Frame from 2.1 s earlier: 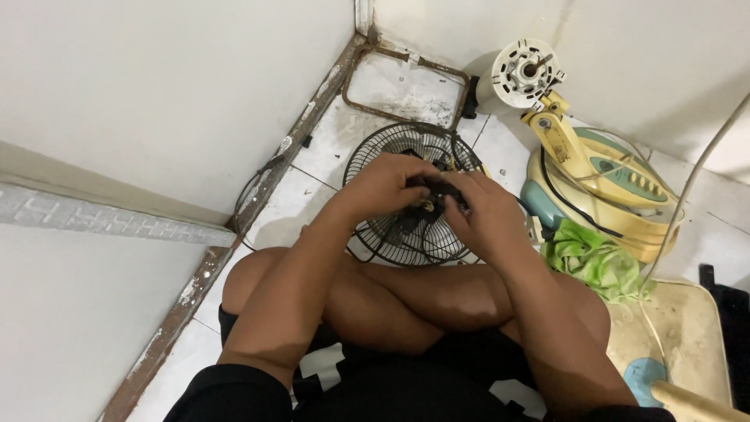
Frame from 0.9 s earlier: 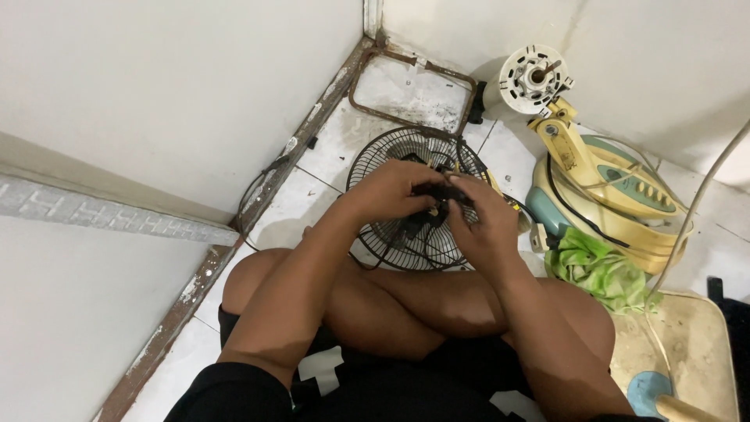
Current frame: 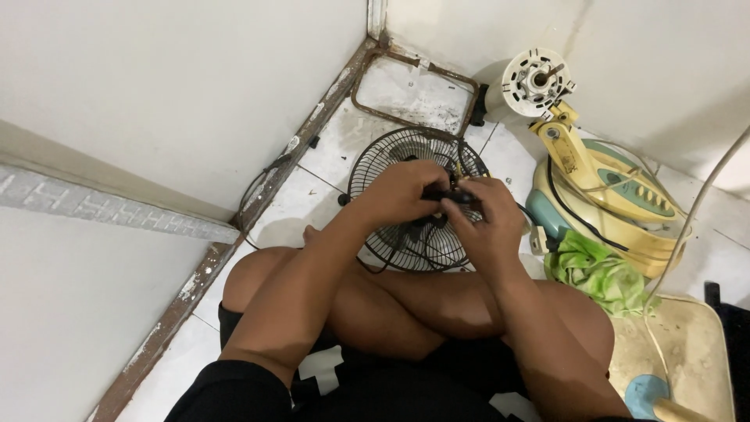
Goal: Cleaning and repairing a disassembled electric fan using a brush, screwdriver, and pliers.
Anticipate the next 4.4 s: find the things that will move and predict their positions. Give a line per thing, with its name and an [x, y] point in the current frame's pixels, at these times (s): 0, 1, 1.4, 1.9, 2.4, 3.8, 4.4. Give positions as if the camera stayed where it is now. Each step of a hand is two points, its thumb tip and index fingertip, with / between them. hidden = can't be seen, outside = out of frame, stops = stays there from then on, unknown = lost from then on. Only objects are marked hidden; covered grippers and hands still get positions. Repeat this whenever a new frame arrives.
black-handled screwdriver: [452, 196] [444, 195] [460, 190] [480, 181] [534, 168] [436, 212] [441, 205]
black fan motor assembly: [431, 202] [430, 202] [432, 196] [439, 196] [436, 188] [423, 186] [431, 190]
left hand: [442, 208]/[445, 188] [439, 216]/[449, 188] [438, 204]/[452, 167] [449, 193]/[456, 170] [446, 182]/[443, 152] [421, 200]/[427, 166] [443, 224]/[445, 202]
right hand: [447, 201]/[463, 183] [449, 206]/[449, 188] [450, 198]/[470, 174] [476, 188]/[509, 159] [536, 172]/[558, 155] [430, 217]/[438, 201] [445, 219]/[455, 199]

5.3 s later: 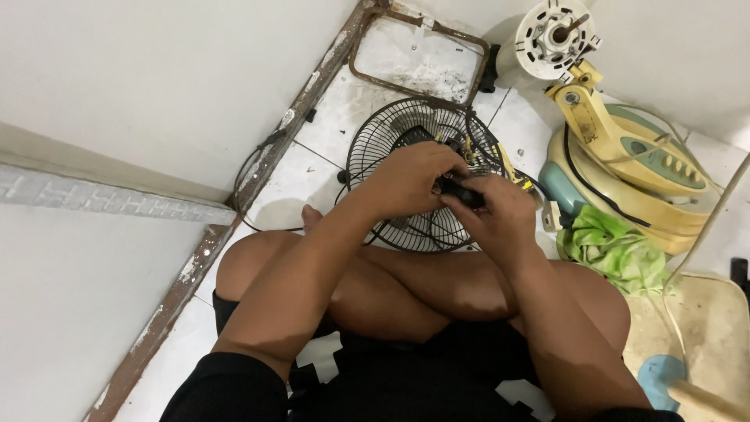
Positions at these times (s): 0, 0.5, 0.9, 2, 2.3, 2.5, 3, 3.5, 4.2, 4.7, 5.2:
black fan motor assembly: [445, 162] [446, 158] [444, 159] [440, 173] [436, 176] [438, 174] [440, 171] stops
left hand: [448, 196]/[462, 171] [449, 195]/[454, 181] [446, 195]/[462, 176] [443, 192]/[456, 169] [439, 190]/[456, 164] [438, 186]/[454, 160] [432, 194]/[452, 137] stops
right hand: [443, 200]/[462, 186] [440, 199]/[458, 181] [444, 192]/[460, 178] [450, 191]/[460, 176] [463, 198]/[463, 176] [456, 203]/[464, 179] [458, 188]/[470, 175] [457, 187]/[472, 174] [451, 192]/[476, 166] [454, 196]/[470, 170] [459, 198]/[469, 178]

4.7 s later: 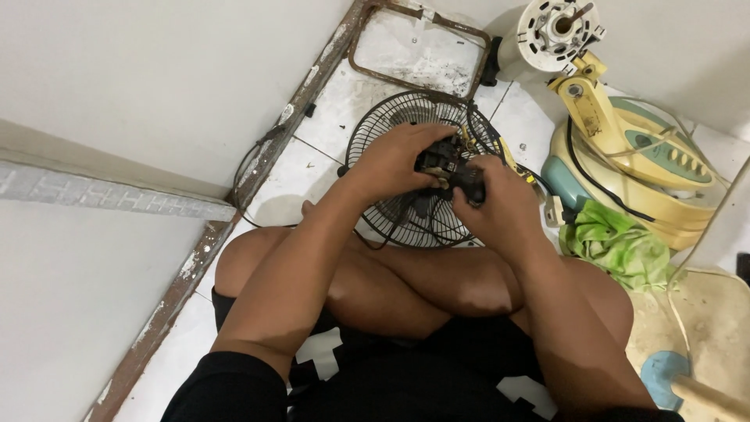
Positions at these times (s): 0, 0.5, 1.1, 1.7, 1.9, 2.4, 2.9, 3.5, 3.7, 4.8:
black-handled screwdriver: [468, 181] [468, 185] [474, 181] [513, 169] [500, 179] [521, 175] [506, 145] stops
left hand: [433, 185]/[454, 127] [433, 186]/[455, 128] [434, 185]/[453, 126] [432, 184]/[449, 123] [431, 183]/[445, 124] [440, 176]/[448, 124] [452, 147]/[454, 135] [450, 145]/[454, 133] [449, 145]/[453, 133] [467, 150]/[471, 139]
right hand: [454, 191]/[471, 163] [460, 192]/[470, 172] [463, 189]/[464, 170] [503, 164]/[499, 158] [483, 173]/[483, 170] [502, 164]/[510, 156] [479, 145]/[493, 130] [489, 144]/[511, 125] [486, 147]/[506, 126] [487, 151]/[506, 127]

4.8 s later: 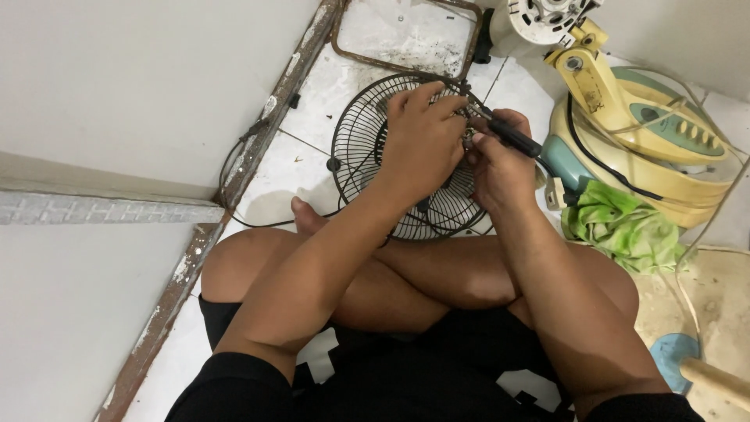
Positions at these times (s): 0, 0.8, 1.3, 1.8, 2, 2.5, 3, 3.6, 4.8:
black-handled screwdriver: [503, 129] [491, 153] [491, 125] [493, 131] [485, 135] [485, 132] [481, 130] [477, 128] [479, 145]
left hand: [458, 138]/[461, 127] [449, 117]/[455, 112] [462, 102]/[464, 98] [444, 131]/[443, 122] [450, 130]/[443, 125] [451, 122]/[446, 119] [456, 126]/[450, 123] [454, 122]/[444, 121] [452, 141]/[447, 133]
right hand: [480, 138]/[499, 111] [462, 144]/[482, 131] [480, 123]/[488, 108] [463, 141]/[478, 119] [453, 145]/[467, 121] [451, 144]/[465, 119] [453, 138]/[468, 114] [449, 135]/[462, 113] [454, 152]/[467, 130]

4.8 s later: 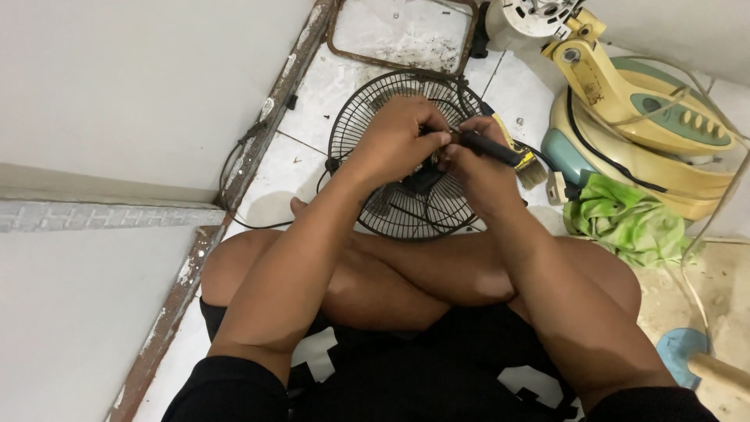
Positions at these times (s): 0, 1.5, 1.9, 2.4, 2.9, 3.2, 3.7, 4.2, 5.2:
black-handled screwdriver: [476, 143] [487, 136] [486, 139] [480, 146] [460, 165] [471, 160] [460, 174] [464, 173] [450, 168]
black fan motor assembly: [425, 165] [429, 146] [425, 147] [429, 146] [423, 148] [424, 146] [422, 148] [414, 144] [403, 139]
left hand: [448, 139]/[442, 132] [443, 164]/[440, 112] [421, 171]/[426, 110] [426, 158]/[440, 112] [423, 156]/[426, 121] [421, 155]/[433, 110] [443, 168]/[438, 106] [413, 165]/[424, 105] [417, 170]/[413, 98]
right hand: [451, 150]/[464, 128] [459, 140]/[471, 125] [463, 139]/[470, 124] [450, 155]/[467, 127] [436, 167]/[447, 149] [443, 164]/[457, 146] [435, 174]/[449, 155] [447, 172]/[451, 153] [434, 174]/[437, 154]

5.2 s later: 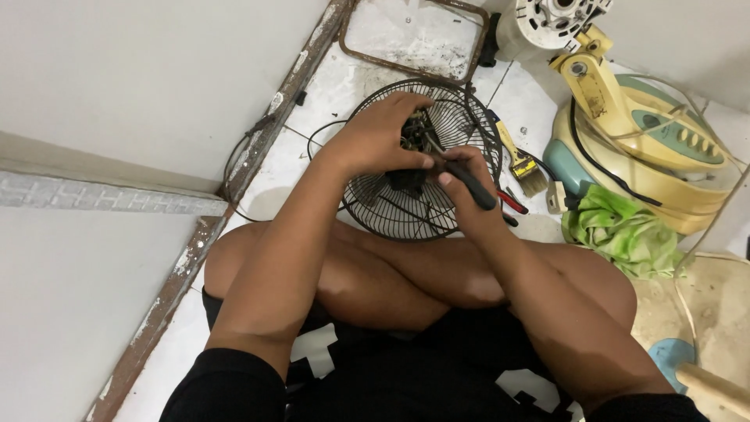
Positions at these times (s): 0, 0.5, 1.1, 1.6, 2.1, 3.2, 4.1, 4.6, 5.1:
black-handled screwdriver: [459, 172] [500, 172] [460, 170] [472, 168] [524, 148] [508, 140] [494, 132] stops
left hand: [427, 172]/[426, 101] [417, 159]/[423, 106] [419, 153]/[416, 104] [439, 166]/[433, 109] [423, 161]/[430, 108] [424, 169]/[436, 119] [425, 168]/[434, 114] [425, 169]/[430, 123] [425, 168]/[431, 121]
right hand: [443, 177]/[447, 157] [488, 164]/[486, 152] [450, 169]/[455, 157] [457, 167]/[460, 155] [533, 140]/[518, 136] [500, 127]/[496, 133] [513, 120]/[498, 126] [506, 120]/[499, 124] [502, 122]/[503, 128]

